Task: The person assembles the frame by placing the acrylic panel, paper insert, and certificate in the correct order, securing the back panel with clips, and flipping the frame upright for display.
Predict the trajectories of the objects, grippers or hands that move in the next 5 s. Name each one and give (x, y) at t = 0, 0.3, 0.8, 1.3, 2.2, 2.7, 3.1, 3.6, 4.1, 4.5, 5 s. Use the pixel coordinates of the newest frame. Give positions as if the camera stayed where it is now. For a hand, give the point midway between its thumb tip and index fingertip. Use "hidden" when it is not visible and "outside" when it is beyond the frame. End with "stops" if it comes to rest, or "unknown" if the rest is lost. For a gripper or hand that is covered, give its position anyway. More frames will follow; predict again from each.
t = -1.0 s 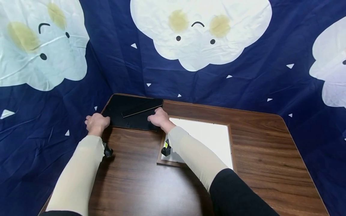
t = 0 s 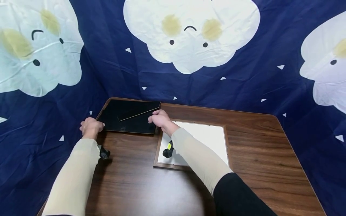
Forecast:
black back panel with stand: (129, 116) (130, 117) (133, 120) (138, 120) (153, 124) (160, 129) (162, 131) stops
left hand: (90, 124) (90, 123) (94, 127) (99, 125) (115, 124) (122, 125) (125, 125) (119, 124) (119, 127) (121, 128) (124, 124)
right hand: (146, 117) (149, 116) (154, 118) (161, 120) (179, 126) (185, 138) (187, 142) (193, 131) (189, 123) (189, 127) (192, 131)

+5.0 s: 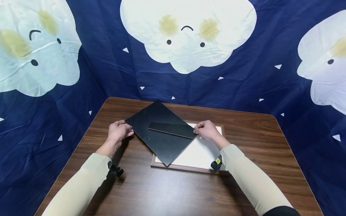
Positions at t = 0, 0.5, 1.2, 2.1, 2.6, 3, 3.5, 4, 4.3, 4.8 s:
black back panel with stand: (161, 131) (164, 131) (171, 136) (175, 140) stops
left hand: (122, 124) (127, 121) (139, 120) (148, 120) (148, 126) (146, 142) (147, 159) (146, 171) stops
right hand: (190, 131) (193, 137) (198, 148) (197, 162) (198, 160) (196, 151) (194, 137) (191, 121) (191, 120) (188, 118)

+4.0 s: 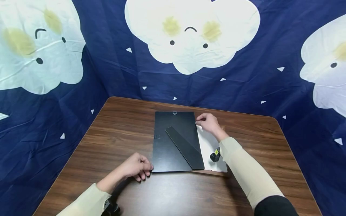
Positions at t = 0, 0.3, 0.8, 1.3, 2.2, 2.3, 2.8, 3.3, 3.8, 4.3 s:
black back panel with stand: (177, 140) (177, 140) (175, 140) (177, 141) (178, 143) (179, 144) (179, 143) (180, 141) (184, 139) (187, 140)
left hand: (147, 171) (148, 171) (146, 172) (143, 170) (139, 162) (139, 161) (139, 153) (141, 146) (145, 139) (146, 134)
right hand: (192, 122) (192, 120) (190, 119) (195, 121) (203, 126) (204, 126) (207, 128) (211, 132) (218, 136) (223, 143)

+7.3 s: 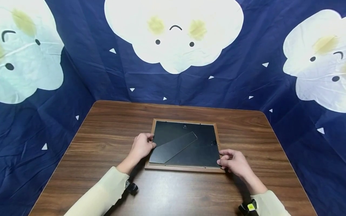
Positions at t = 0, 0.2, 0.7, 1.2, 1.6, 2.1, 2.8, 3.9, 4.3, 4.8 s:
right hand: (215, 158) (214, 158) (215, 158) (215, 158) (215, 153) (215, 154) (216, 151) (215, 151) (215, 151) (212, 143)

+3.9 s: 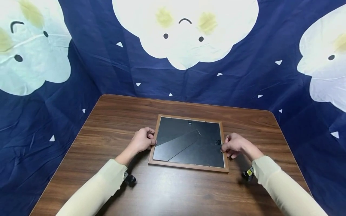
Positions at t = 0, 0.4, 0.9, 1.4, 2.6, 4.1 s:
right hand: (220, 150) (220, 150) (218, 142) (209, 124) (202, 121) (202, 122)

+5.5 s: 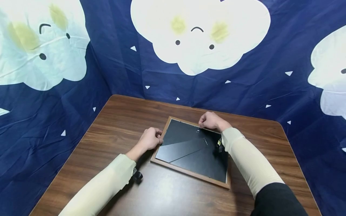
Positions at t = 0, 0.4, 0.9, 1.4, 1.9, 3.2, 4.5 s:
right hand: (197, 127) (195, 129) (184, 124) (180, 122) (179, 122) (181, 124) (213, 136)

